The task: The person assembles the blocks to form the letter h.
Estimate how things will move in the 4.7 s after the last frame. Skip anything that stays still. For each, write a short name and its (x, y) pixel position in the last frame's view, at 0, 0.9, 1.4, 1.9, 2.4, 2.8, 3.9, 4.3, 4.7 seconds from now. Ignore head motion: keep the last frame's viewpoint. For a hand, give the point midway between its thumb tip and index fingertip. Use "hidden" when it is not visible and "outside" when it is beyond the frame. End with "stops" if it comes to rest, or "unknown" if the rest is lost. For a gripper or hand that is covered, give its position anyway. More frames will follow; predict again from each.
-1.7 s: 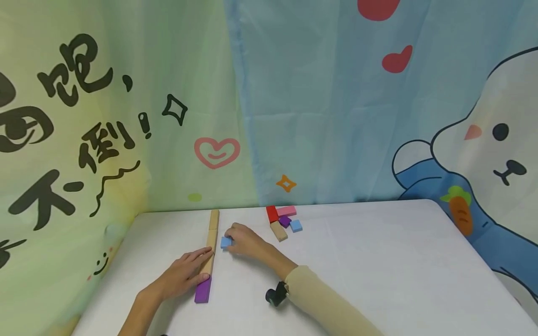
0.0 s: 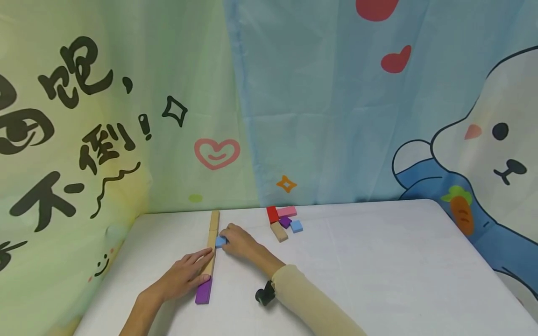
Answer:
short natural wood block: (279, 231) (279, 231) (279, 231) (279, 231) (277, 231) (276, 230) (260, 234) (252, 237) (235, 240)
right hand: (230, 239) (275, 245) (291, 246) (290, 239) (283, 232) (282, 229) (268, 234) (259, 235) (244, 238)

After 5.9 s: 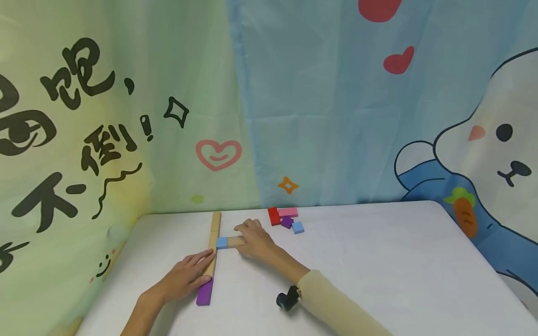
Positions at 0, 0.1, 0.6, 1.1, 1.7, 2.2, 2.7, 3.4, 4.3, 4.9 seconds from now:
light blue square block: (298, 228) (298, 228) (298, 228) (298, 226) (297, 226) (299, 221) (268, 224) (252, 240) stops
right hand: (246, 235) (253, 233) (303, 223) (301, 223) (302, 225) (303, 220) (275, 223) (260, 238) (260, 235) (284, 220)

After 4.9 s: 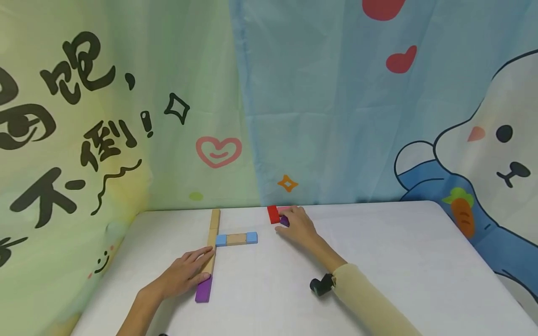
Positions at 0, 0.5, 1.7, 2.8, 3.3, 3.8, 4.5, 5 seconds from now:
red rectangular block: (273, 214) (273, 214) (253, 252) stops
small purple square block: (284, 220) (284, 220) (284, 220) (284, 220) (284, 220) (286, 221) (287, 222) (259, 261)
right hand: (284, 219) (280, 214) (258, 249) (259, 250) (258, 252) (276, 224) (295, 223) (268, 257)

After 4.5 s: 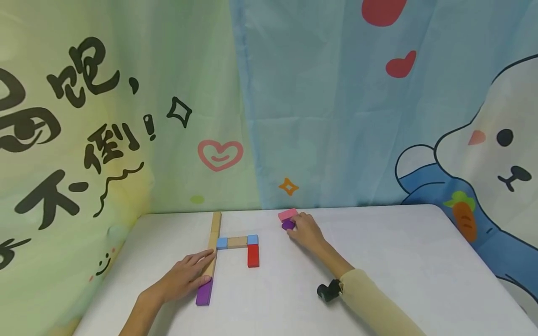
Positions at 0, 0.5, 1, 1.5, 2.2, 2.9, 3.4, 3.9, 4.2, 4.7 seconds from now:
small purple square block: (288, 225) (259, 263) (254, 272) stops
right hand: (295, 226) (269, 260) (264, 268) (262, 268) (262, 268) (267, 263) (268, 259) (273, 244) (282, 222) (293, 214)

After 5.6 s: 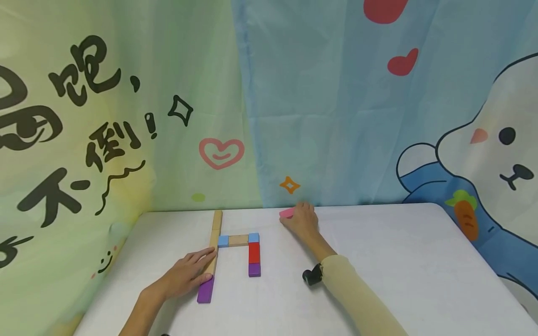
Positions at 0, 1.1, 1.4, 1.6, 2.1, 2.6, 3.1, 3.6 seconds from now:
pink rectangular block: (288, 213) (280, 215) (278, 217) (275, 220) (274, 228) (260, 273) (256, 288) (255, 290)
right hand: (296, 212) (286, 215) (283, 217) (282, 220) (279, 227) (265, 269) (261, 283) (262, 285)

